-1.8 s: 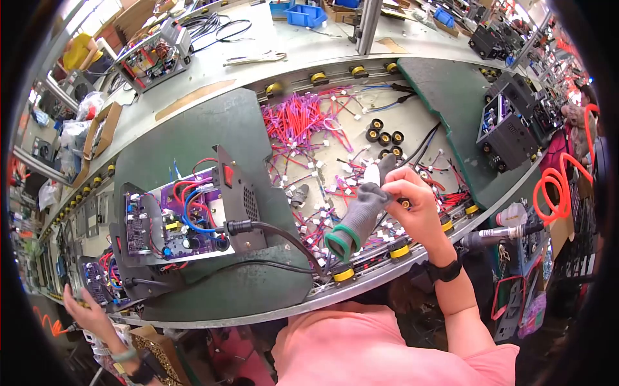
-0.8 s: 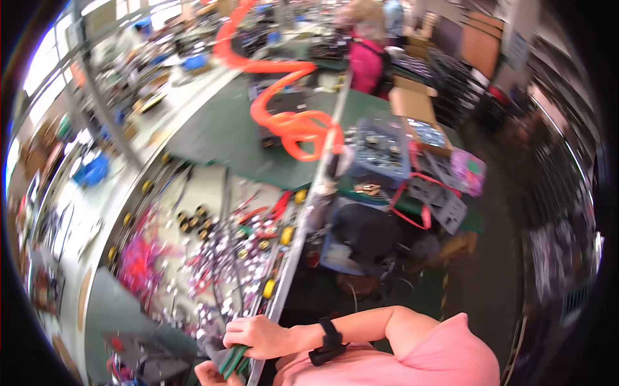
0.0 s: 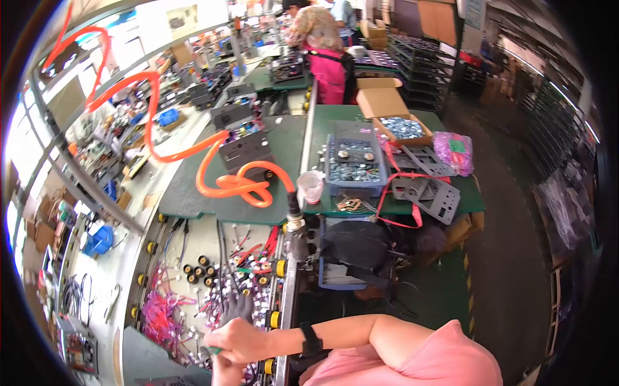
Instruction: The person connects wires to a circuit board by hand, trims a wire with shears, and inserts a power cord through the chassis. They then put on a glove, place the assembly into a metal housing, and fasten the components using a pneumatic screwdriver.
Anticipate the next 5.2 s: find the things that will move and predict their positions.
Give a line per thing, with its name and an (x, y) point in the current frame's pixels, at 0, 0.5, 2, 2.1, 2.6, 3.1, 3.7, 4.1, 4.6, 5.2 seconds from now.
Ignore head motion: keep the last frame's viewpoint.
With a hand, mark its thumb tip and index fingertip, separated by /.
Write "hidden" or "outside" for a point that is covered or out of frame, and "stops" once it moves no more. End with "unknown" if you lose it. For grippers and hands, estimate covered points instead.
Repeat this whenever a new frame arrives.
left hand: (243, 355)/(242, 350) (198, 317)/(210, 299) outside/(131, 348) outside/(140, 349) outside outside outside outside outside outside
right hand: (216, 350)/(217, 344) (210, 379)/(214, 378) (203, 376)/(188, 357) (203, 380)/(189, 370) outside (210, 351)/(199, 353) outside outside outside outside

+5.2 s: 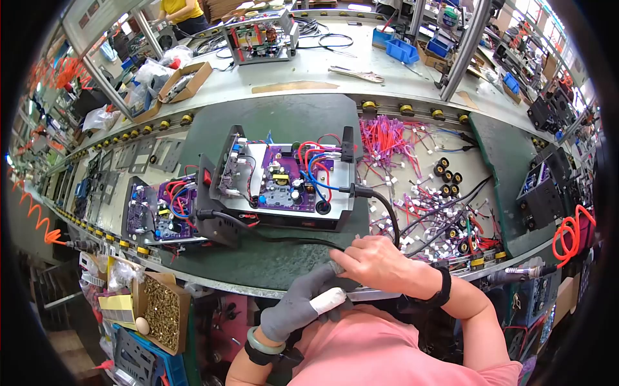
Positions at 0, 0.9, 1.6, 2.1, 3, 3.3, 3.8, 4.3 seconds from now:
open metal chassis with purple circuit board and black power cord: (287, 180) (287, 180) (287, 180) (293, 177) (477, 175) (464, 163) (440, 136) (462, 175)
open metal chassis with purple circuit board: (174, 210) (174, 210) (174, 210) (189, 208) (362, 214) (347, 203) (349, 202) (335, 223)
green conveyor pallet: (271, 188) (271, 188) (271, 188) (271, 188) (381, 181) (372, 178) (375, 183) (386, 185)
left hand: (344, 292)/(349, 273) (356, 321)/(361, 315) (161, 265)/(141, 252) (170, 238)/(167, 232) (323, 259)/(286, 231) (302, 247)/(287, 218) (314, 204)/(307, 208) (292, 230)/(293, 229)
right hand: (343, 272)/(343, 258) (342, 292)/(318, 278) (340, 265)/(335, 242) (338, 221)/(342, 205) (492, 199)/(493, 193) (489, 183)/(485, 180) (477, 142)/(472, 139) (498, 186)/(494, 172)

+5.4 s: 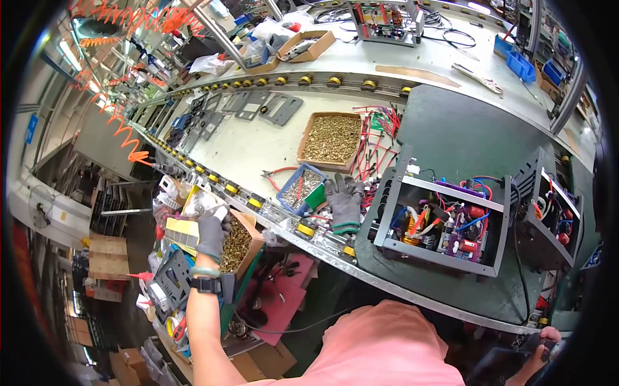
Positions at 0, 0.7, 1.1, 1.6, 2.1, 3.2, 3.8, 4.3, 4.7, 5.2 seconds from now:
pneumatic screwdriver with orange coiled hose: (544, 347) (501, 323) (511, 309) (518, 318) hidden (562, 314) hidden (576, 276) (558, 236) (534, 212)
left hand: (224, 209)/(228, 207) (300, 180)/(302, 171) (231, 256)/(222, 244) (226, 233)/(226, 225) (222, 219)/(223, 207) (450, 239)/(467, 235) (459, 215)/(450, 211) (425, 243)/(421, 220) (420, 238)/(408, 226) (424, 223)/(412, 218)
right hand: (536, 346)/(538, 340) (478, 308)/(493, 295) (492, 301)/(505, 286) (492, 299)/(504, 290) unknown

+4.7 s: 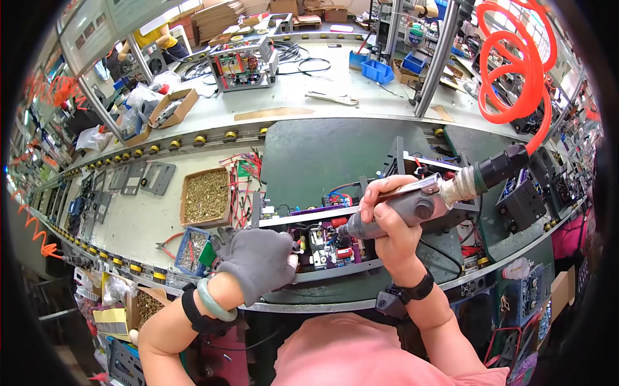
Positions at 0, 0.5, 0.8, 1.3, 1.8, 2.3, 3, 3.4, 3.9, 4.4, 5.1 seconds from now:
pneumatic screwdriver with orange coiled hose: (416, 205) (381, 198) (347, 185) (354, 179) (431, 262) (439, 269) (448, 273) (436, 250) (448, 243) (421, 240) (352, 227)
left hand: (294, 258)/(281, 253) (296, 245)/(284, 245) (297, 244)/(286, 242) (223, 259)/(234, 239) (303, 266)/(318, 264) (300, 269)/(313, 260) (307, 264)/(329, 263) (299, 266)/(319, 265) (312, 267)/(312, 260) (303, 265)/(295, 266) (306, 260)/(306, 255)
right hand: (376, 209)/(384, 184) (345, 202)/(349, 187) (304, 204)/(304, 193) (303, 206)/(308, 182) (424, 274)/(430, 234) (424, 281)/(431, 239) (437, 297)/(440, 245) (442, 254)/(437, 216) (439, 243)/(439, 210) (371, 247)/(385, 218) (303, 248)/(304, 237)

